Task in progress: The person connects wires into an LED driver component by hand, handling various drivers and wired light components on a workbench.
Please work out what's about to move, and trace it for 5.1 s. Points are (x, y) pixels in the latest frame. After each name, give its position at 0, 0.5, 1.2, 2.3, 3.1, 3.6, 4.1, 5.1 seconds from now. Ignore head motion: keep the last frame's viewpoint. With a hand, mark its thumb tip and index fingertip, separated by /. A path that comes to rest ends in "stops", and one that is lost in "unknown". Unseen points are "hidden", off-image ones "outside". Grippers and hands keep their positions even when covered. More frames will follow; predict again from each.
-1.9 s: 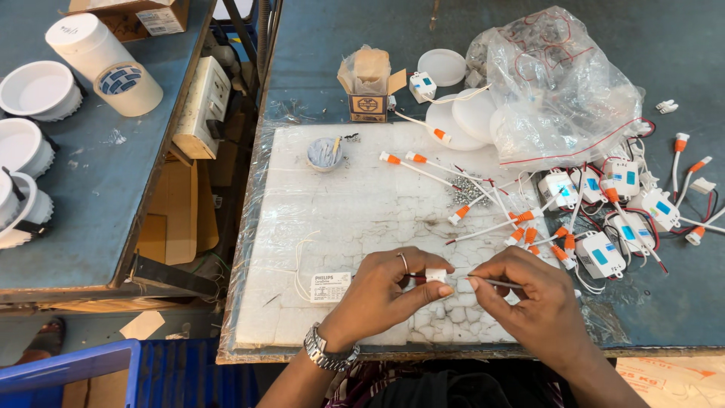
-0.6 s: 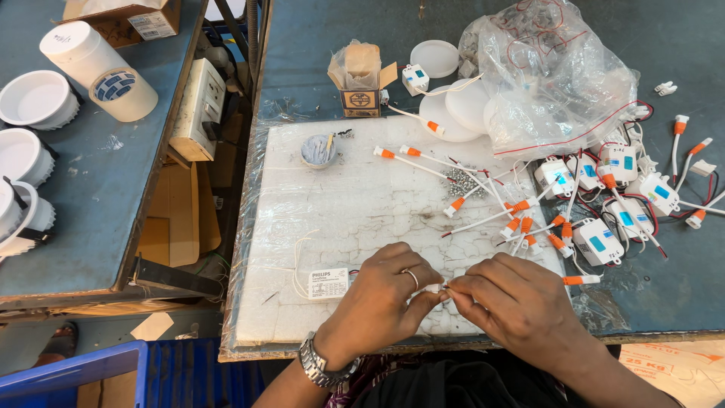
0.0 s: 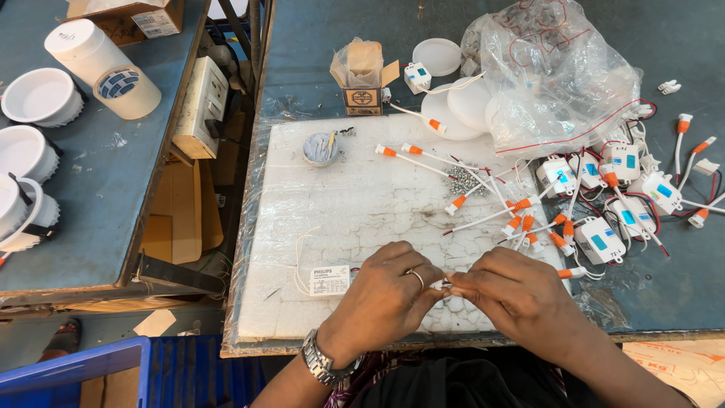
white push terminal connector: (439, 284) (440, 282) (433, 278) (432, 278) (436, 281) (435, 278) (438, 279) (453, 269)
white cable with orange plug: (538, 278) (526, 275) (522, 279) (499, 289) (484, 285) (485, 281) (482, 284) (500, 280)
left hand: (441, 297)/(438, 281) (439, 296)/(438, 276) (445, 290)/(438, 272) (444, 290)/(438, 276) (445, 291)/(442, 278) (444, 294)/(436, 277) (447, 295)/(440, 282) (435, 273)/(433, 269)
right hand: (462, 298)/(452, 276) (460, 295)/(450, 273) (459, 282)/(461, 275) (459, 284)/(460, 279) (452, 286)/(456, 282) (454, 288)/(460, 279) (453, 288)/(456, 284) (469, 287)/(470, 272)

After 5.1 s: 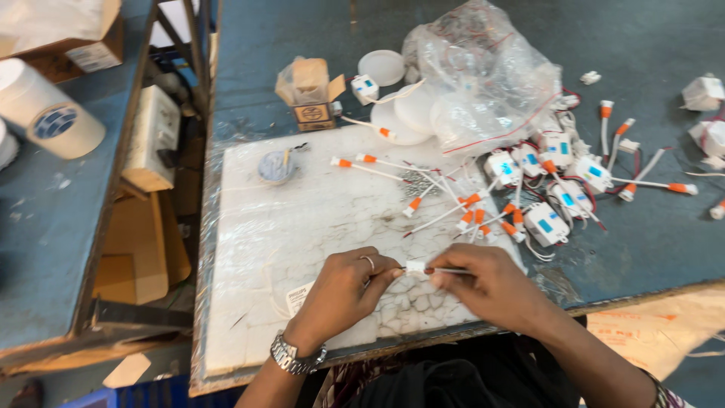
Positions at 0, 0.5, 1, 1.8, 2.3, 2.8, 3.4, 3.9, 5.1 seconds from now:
white Philips LED driver: (301, 298) (493, 198) (547, 161) (662, 84) stops
white cable with orange plug: (459, 272) (605, 154) hidden hidden hidden hidden hidden hidden hidden
white Philips LED driver with blue sticker: (591, 173) (591, 173) (591, 173) (591, 173) (591, 173) (519, 108) (385, 236) (335, 283) (303, 268)
white push terminal connector: (629, 145) (629, 145) (629, 145) (614, 131) (606, 123) (624, 22) (499, 224) (458, 291) (443, 282)
white cable with orange plug: (643, 173) (643, 173) (643, 173) (643, 173) (619, 99) (570, 52) (509, 187) hidden (467, 277)
left hand: (397, 273)/(396, 270) (382, 276)/(372, 233) (396, 293)/(389, 257) (400, 292)/(393, 262) (398, 294)/(391, 267) (454, 219)/(431, 157) (358, 267)/(356, 247) (352, 302)/(343, 260) (387, 309)/(381, 268)
right hand: (431, 283)/(431, 268) (584, 174)/(575, 161) outside (606, 114)/(608, 98) (617, 88)/(617, 84) outside (475, 196)/(475, 197) (431, 308)/(438, 300) (439, 294)/(432, 279)

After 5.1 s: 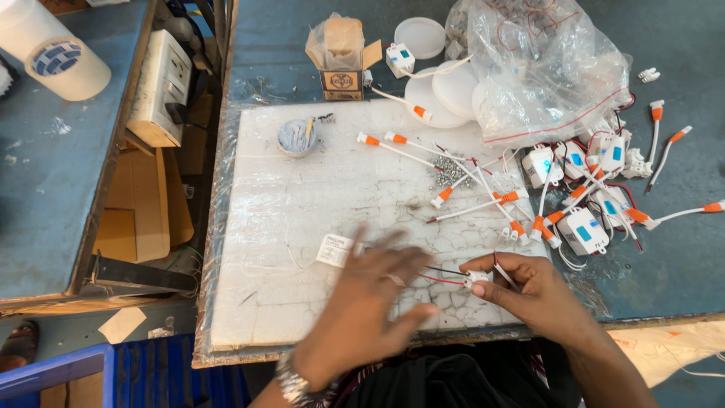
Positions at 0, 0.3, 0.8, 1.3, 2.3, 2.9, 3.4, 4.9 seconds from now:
white Philips LED driver with blue sticker: (336, 250) (336, 250) (341, 253) (347, 256) (347, 256) (345, 264) (342, 268) (341, 271)
white push terminal connector: (479, 278) (480, 276) (476, 270) (472, 273) (470, 274) (476, 234) (481, 223) (481, 223)
white cable with orange plug: (504, 274) (510, 274) (500, 271) (489, 269) (486, 270) hidden hidden (478, 273)
left hand: (430, 307)/(426, 261) (460, 291)/(454, 284) (453, 284)/(452, 281) (449, 288)/(452, 282) (448, 288)/(449, 284) (439, 279)/(444, 272) (442, 281)/(447, 271) (437, 282)/(440, 277)
right hand: (475, 290)/(466, 273) (479, 289)/(472, 272) (467, 281)/(460, 272) (466, 282)/(459, 279) (462, 288)/(457, 278) (469, 252)/(472, 220) (458, 277)/(455, 261) (455, 283)/(452, 271)

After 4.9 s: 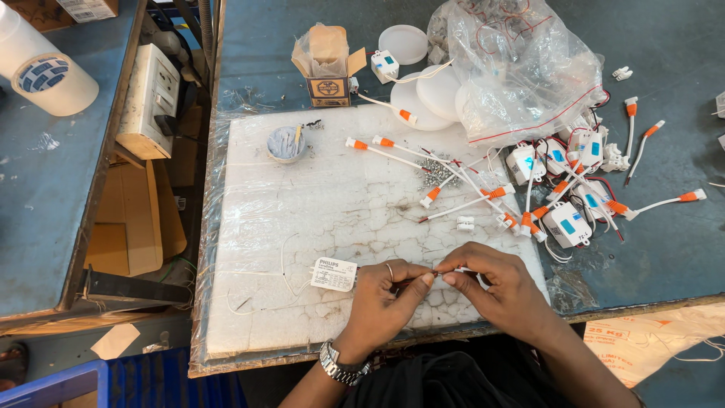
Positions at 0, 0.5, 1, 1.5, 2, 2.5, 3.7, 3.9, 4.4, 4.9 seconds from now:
white cable with orange plug: (467, 271) (472, 268) (473, 280) (479, 269) (472, 273) (471, 271) (465, 268) (451, 268) (465, 250) (450, 254)
left hand: (428, 281)/(431, 276) (433, 283)/(436, 276) (443, 289)/(445, 286) (430, 273)/(432, 273) (427, 271)/(430, 269) (432, 272)/(434, 269) (428, 270)/(431, 270) (427, 270)/(430, 268) (421, 276)/(425, 277) (423, 275)/(428, 274)
right hand: (445, 280)/(442, 269) (441, 281)/(446, 279) (461, 289)/(460, 282) (456, 272)/(449, 254) (445, 273)/(448, 264) (446, 274)/(450, 264) (444, 269)/(452, 264) (432, 269)/(446, 263) (440, 267)/(435, 271) (433, 267)/(434, 274)

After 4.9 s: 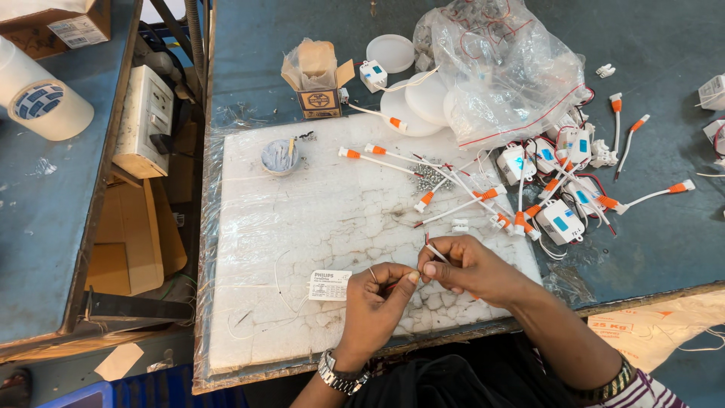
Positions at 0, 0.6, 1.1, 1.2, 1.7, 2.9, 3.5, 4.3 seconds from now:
white push terminal connector: (460, 226) (460, 226) (460, 226) (460, 226) (460, 226) (432, 271) stops
white cable with orange plug: (439, 256) (457, 270) (456, 282) (456, 281) (459, 215) (412, 251) stops
left hand: (414, 279)/(419, 278) (411, 276)/(415, 272) (413, 278)/(412, 272) (410, 277)/(410, 271) (406, 274)/(408, 275) (402, 278)/(401, 280) (411, 281)/(408, 284) (411, 278)/(409, 276)
right hand: (423, 270)/(426, 277) (435, 261)/(422, 260) (421, 277)/(419, 271) (425, 274)/(420, 268) (453, 223)/(443, 206) (434, 282)/(423, 260) (427, 280)/(434, 253) (438, 271)/(430, 258)

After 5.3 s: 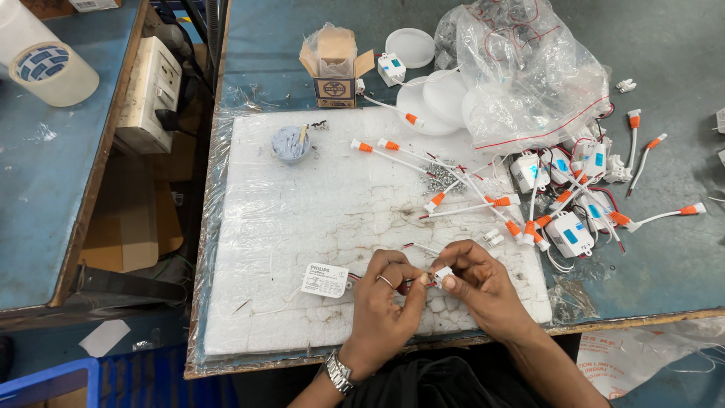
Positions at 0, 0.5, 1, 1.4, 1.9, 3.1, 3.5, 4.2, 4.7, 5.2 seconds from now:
white Philips LED driver with blue sticker: (325, 280) (327, 280) (329, 281) (329, 281) (329, 283) (342, 290) (348, 290) (310, 288) stops
white push terminal connector: (443, 275) (443, 274) (444, 274) (441, 276) (443, 274) (461, 273) (473, 274) (417, 266) (394, 270) (406, 277)
white cable with orange plug: (432, 252) (432, 252) (432, 252) (432, 252) (432, 252) (432, 252) (432, 252) (464, 257) (456, 272) (457, 280)
left hand: (424, 280)/(419, 278) (427, 285)/(423, 279) (433, 288)/(430, 283) (429, 286)/(428, 280) (432, 287)/(430, 285) (362, 304)/(363, 269) (364, 304)/(365, 271) (422, 278)/(416, 261) (408, 277)/(406, 253) (408, 289)/(410, 254)
right hand: (443, 281)/(441, 261) (446, 279)/(444, 255) (445, 279)/(451, 268) (445, 277)/(436, 265) (444, 277)/(447, 261) (468, 269)/(461, 258) (476, 274)/(470, 265) (469, 263)/(465, 250) (428, 266)/(429, 256) (426, 274)/(427, 265)

